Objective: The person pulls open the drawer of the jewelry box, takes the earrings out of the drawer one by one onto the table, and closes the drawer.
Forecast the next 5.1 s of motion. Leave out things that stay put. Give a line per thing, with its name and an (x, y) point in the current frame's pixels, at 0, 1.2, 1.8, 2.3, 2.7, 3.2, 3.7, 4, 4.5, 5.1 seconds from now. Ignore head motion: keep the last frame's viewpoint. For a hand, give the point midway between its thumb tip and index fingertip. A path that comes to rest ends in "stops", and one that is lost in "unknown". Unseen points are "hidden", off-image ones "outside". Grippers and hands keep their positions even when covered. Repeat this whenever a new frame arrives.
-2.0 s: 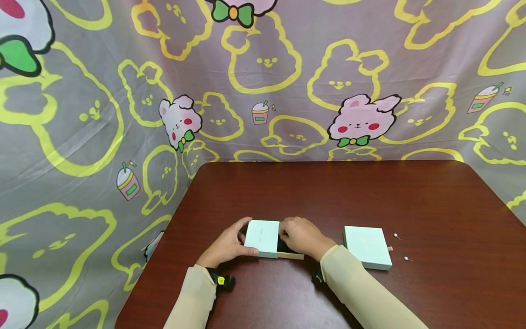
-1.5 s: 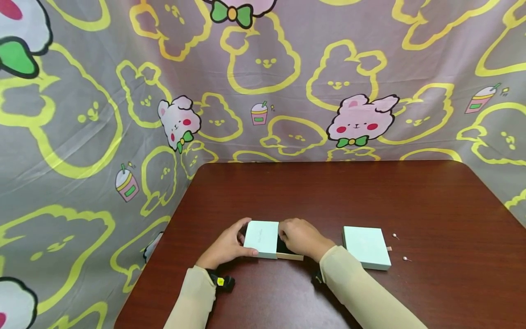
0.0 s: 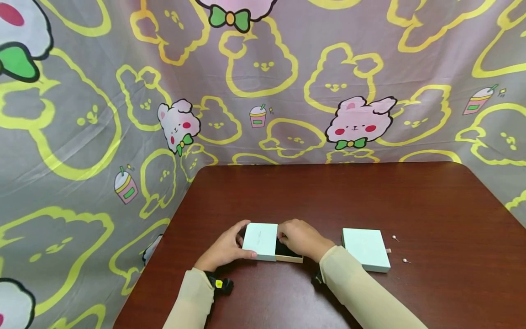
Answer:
small silver earring: hidden (285, 241) (288, 240) (293, 242) (296, 241) (298, 242) (302, 242) (304, 242) (308, 244) (315, 246)
right hand: (279, 241) (282, 242) (285, 242) (290, 242) (293, 242) (296, 243) (299, 242) (302, 242) (307, 245) (316, 246)

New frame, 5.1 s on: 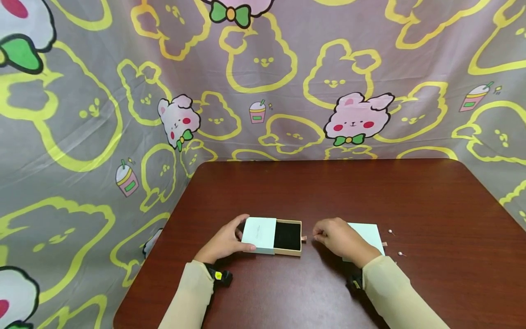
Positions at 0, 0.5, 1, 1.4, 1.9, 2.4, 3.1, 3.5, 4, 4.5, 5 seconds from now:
right hand: (314, 239) (318, 239) (317, 242) (316, 243) (315, 245) (315, 245) (315, 246) (316, 244) (319, 245) stops

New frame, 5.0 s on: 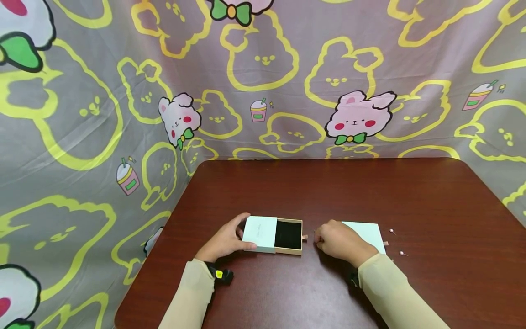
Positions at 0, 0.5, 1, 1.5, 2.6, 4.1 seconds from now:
right hand: (323, 245) (314, 243) (313, 227) (307, 228) (303, 238) (303, 240)

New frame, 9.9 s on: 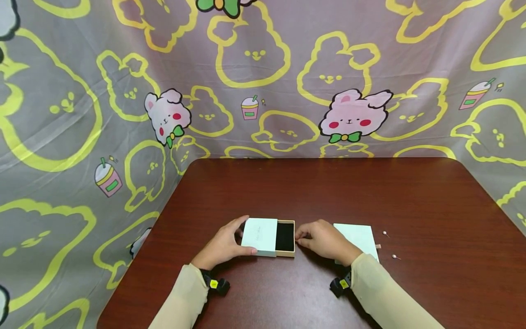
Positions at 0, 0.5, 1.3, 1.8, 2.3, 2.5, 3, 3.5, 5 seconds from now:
pale mint jewelry box with sliding drawer: (265, 237) (267, 237) (268, 238) (270, 238) (271, 238) (271, 238) (273, 238) (273, 239) (277, 239)
left hand: (253, 234) (255, 234) (257, 234) (259, 235) (261, 235) (261, 235) (263, 235) (264, 235) (270, 236)

